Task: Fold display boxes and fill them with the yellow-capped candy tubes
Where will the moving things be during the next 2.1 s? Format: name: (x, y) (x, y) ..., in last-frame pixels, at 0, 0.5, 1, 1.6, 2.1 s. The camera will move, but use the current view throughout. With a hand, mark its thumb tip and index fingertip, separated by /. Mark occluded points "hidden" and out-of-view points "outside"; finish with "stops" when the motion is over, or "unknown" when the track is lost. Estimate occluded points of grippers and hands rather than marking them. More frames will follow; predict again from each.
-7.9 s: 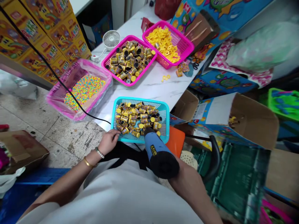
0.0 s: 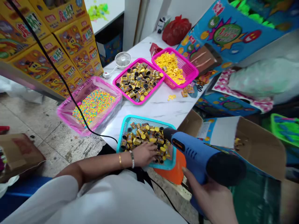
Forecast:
blue heat gun: (201, 158) (195, 147) (193, 155) (180, 168) (184, 178)
turquoise basket of candy tubes: (147, 141) (147, 141) (147, 141) (147, 147) (147, 149)
left hand: (153, 155)/(155, 151) (163, 153)/(160, 143) (151, 142)/(146, 132) (136, 145)/(137, 137) (141, 168)/(144, 163)
right hand: (183, 168)/(191, 180) (189, 164)/(188, 159) (191, 176)/(187, 165) (179, 192)/(177, 183) (176, 195)/(181, 202)

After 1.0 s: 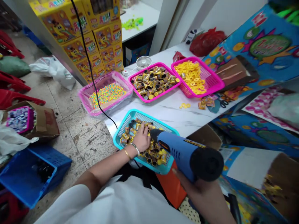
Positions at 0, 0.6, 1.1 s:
blue heat gun: (185, 153) (166, 161) (166, 167)
left hand: (148, 137)/(147, 128) (132, 133)/(135, 128) (131, 154)/(135, 152)
right hand: (175, 170)/(176, 163) (157, 179)/(160, 176) (152, 179)/(157, 191)

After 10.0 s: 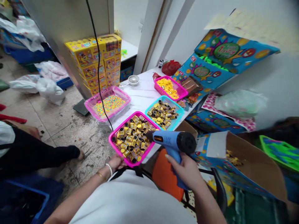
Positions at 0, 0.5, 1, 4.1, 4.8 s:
blue heat gun: (172, 141) (175, 131) (162, 132) (134, 146) (129, 134)
pink basket of candy tubes: (134, 138) (139, 139) (140, 140) (134, 137) (134, 137)
left hand: (127, 156)/(126, 159) (123, 158)/(122, 166) (139, 162)/(137, 158) unknown
right hand: (168, 154)/(172, 158) (176, 143)/(178, 143) (166, 146)/(168, 146) (133, 158)/(140, 164) (130, 147)/(135, 147)

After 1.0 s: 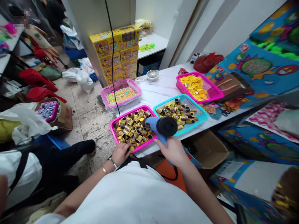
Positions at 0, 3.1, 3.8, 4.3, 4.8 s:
blue heat gun: (158, 126) (126, 131) (124, 120) (119, 123) (151, 102)
right hand: (157, 140)/(161, 142) (120, 141)/(126, 148) (121, 131)/(125, 133) (118, 132)/(120, 132) (148, 113)/(154, 113)

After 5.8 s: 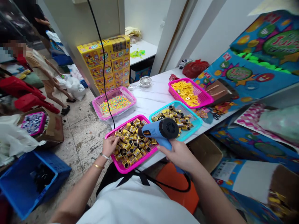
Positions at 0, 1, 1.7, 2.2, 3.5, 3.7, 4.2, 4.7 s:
blue heat gun: (159, 130) (140, 145) (171, 151) (171, 147) (166, 137) (157, 138) (182, 164) (165, 168)
left hand: (119, 136)/(120, 141) (104, 152)/(106, 154) (130, 151)/(130, 143) (132, 154)/(134, 149) (132, 138)/(129, 131) (127, 139)/(124, 131) (137, 152)/(138, 143) (132, 161)/(135, 154)
right hand: (157, 143)/(159, 142) (143, 159)/(146, 160) (163, 166)/(172, 174) (162, 163)/(169, 169) (171, 151)/(174, 154) (160, 150)/(163, 153) (180, 187)/(177, 169) (166, 189)/(176, 196)

